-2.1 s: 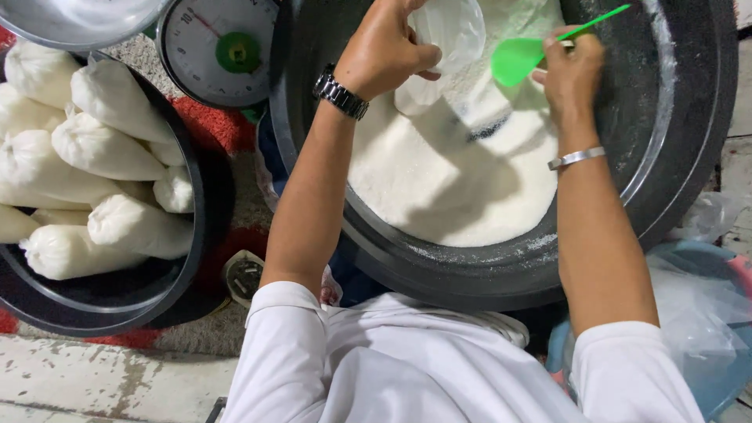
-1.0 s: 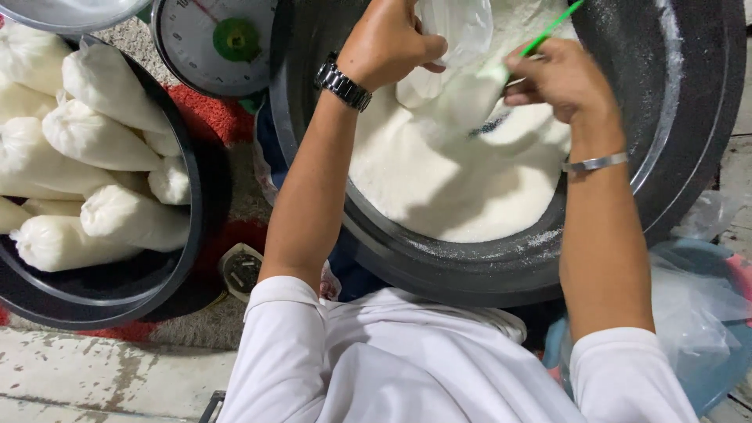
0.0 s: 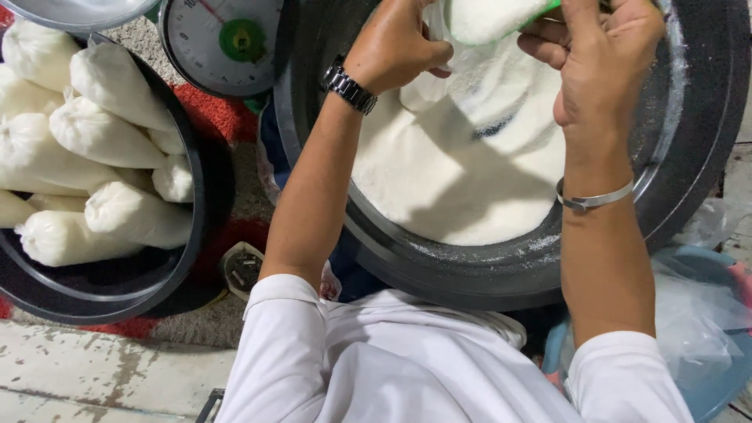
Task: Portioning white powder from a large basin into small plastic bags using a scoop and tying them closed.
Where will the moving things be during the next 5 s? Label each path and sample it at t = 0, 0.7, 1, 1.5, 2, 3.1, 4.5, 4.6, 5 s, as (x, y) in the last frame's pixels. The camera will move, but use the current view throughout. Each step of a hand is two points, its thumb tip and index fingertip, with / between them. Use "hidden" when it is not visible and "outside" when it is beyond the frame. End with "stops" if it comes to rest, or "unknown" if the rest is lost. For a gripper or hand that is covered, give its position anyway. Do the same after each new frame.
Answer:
clear plastic bag: (437, 73) (443, 68) (445, 68) (447, 65) (449, 64) stops
right hand: outside outside outside outside outside outside outside/(550, 3) stops

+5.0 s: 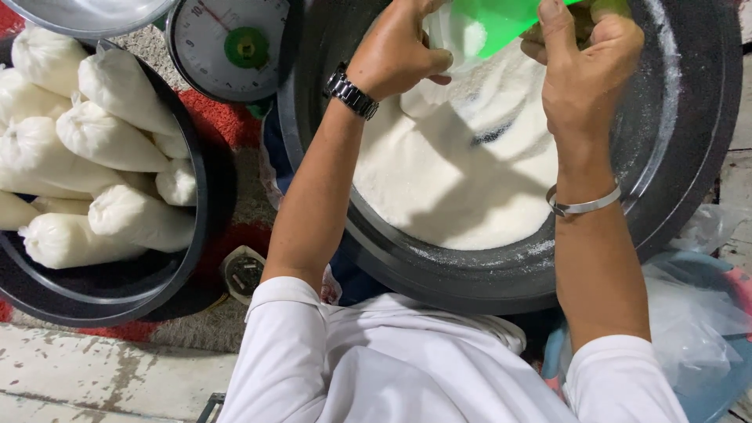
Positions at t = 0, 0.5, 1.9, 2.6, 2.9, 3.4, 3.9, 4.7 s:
green plastic scoop: (502, 19) (494, 13) (455, 120) (448, 143) (515, 83) (524, 5) (503, 17) (502, 19)
left hand: (443, 63)/(456, 1) (445, 60)/outside (439, 63)/(432, 61) (438, 63)/(440, 32) (436, 65)/(450, 3) (438, 66)/outside (438, 64)/(451, 4) (439, 64)/outside
right hand: (546, 1)/(546, 13) (526, 11)/(537, 15) (464, 102)/(461, 105) (465, 119)/(462, 119) (552, 55)/(547, 55) outside outside outside/(557, 2)

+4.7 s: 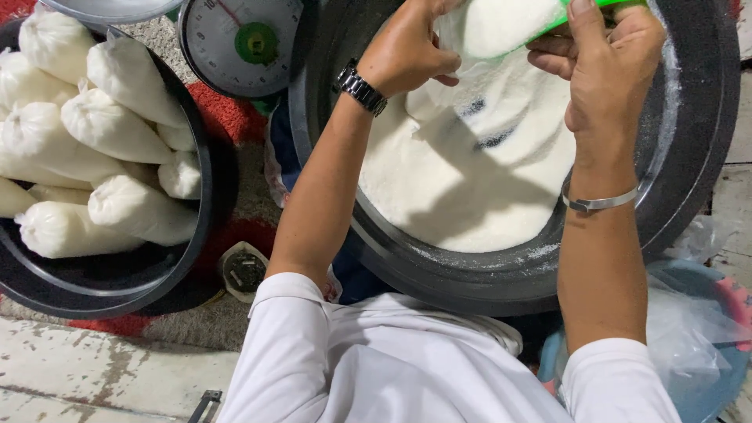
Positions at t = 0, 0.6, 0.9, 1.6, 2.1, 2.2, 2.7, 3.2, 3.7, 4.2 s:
right hand: outside/(572, 8) outside/(566, 3) outside/(570, 3) outside/(569, 2) (569, 2)/(567, 6) (570, 2)/(568, 6) (571, 1)/(566, 2) (566, 2)/(564, 7) stops

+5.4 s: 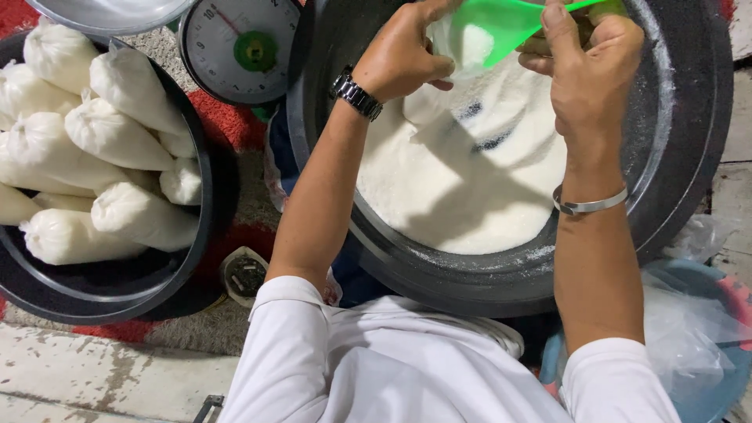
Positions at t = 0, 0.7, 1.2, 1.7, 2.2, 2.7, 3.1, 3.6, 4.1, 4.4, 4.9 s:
green plastic scoop: (503, 26) (501, 15) (494, 102) (531, 90) (449, 135) (454, 143) (548, 37) (521, 25) (510, 30) stops
clear plastic bag: (455, 75) (452, 69) (457, 61) (462, 64) (463, 66) (461, 65) (461, 60) (456, 70) stops
left hand: (443, 69)/(463, 3) (442, 66)/outside (440, 71)/(461, 1) (448, 68)/(458, 22) (445, 68)/(436, 76) (445, 66)/(441, 54) (444, 68)/(456, 18) (447, 69)/(457, 20) (448, 68)/(453, 21) (446, 69)/(453, 19) (445, 67)/(457, 11)
right hand: (547, 7)/(543, 17) (560, 13)/(579, 42) (501, 91)/(487, 48) (552, 67)/(552, 61) (454, 126)/(454, 129) (477, 110)/(473, 110) (599, 22)/(593, 19) outside (564, 4)/outside (565, 2)/(562, 2) (562, 4)/(562, 6)

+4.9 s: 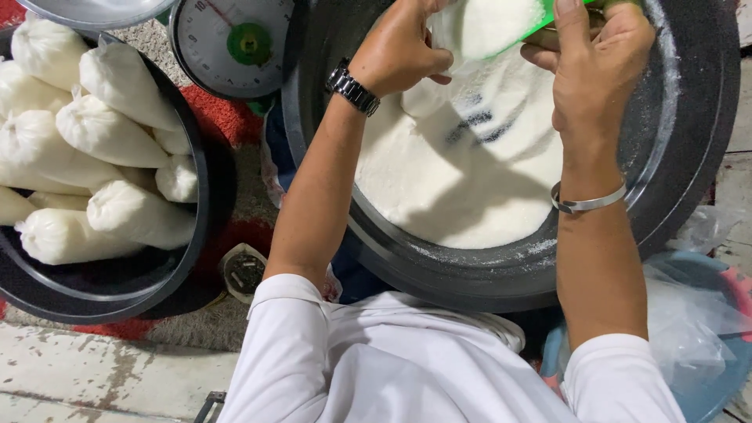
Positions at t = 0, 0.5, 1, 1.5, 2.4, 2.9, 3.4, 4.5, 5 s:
left hand: (443, 61)/(455, 4) (442, 62)/outside (442, 62)/outside (441, 61)/outside (441, 61)/outside (438, 60)/outside (436, 60)/outside (433, 63)/outside (432, 63)/outside
right hand: outside outside/(563, 7) outside outside/(565, 1) outside/(556, 0) outside/(550, 6) outside/(551, 3) (541, 2)/outside (538, 7)/outside

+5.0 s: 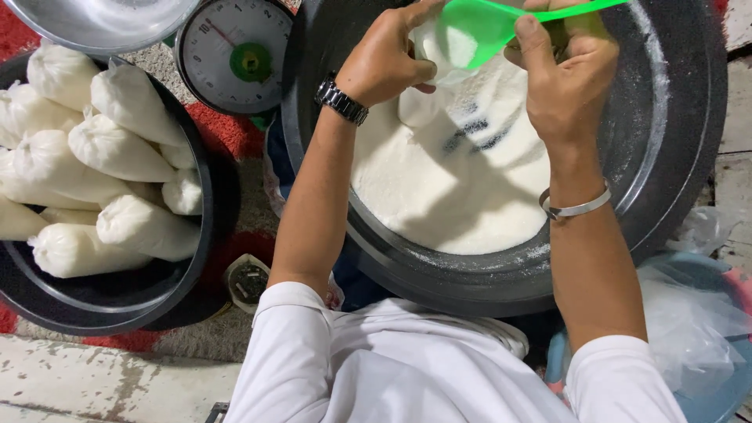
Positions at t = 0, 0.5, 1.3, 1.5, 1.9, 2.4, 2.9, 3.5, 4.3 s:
green plastic scoop: (486, 26) (537, 14) (436, 148) (435, 163) (522, 69) (512, 27) (495, 32) stops
left hand: (424, 74)/(448, 4) (426, 73)/(440, 6) (435, 72)/(445, 31) (435, 72)/(445, 28) (430, 74)/(446, 13) stops
right hand: (520, 20)/(526, 13) outside (438, 142)/(440, 143) (442, 145)/(442, 142) (558, 48)/(554, 48) outside (544, 12)/(542, 12) (551, 10)/(550, 12) (549, 10)/(546, 22)

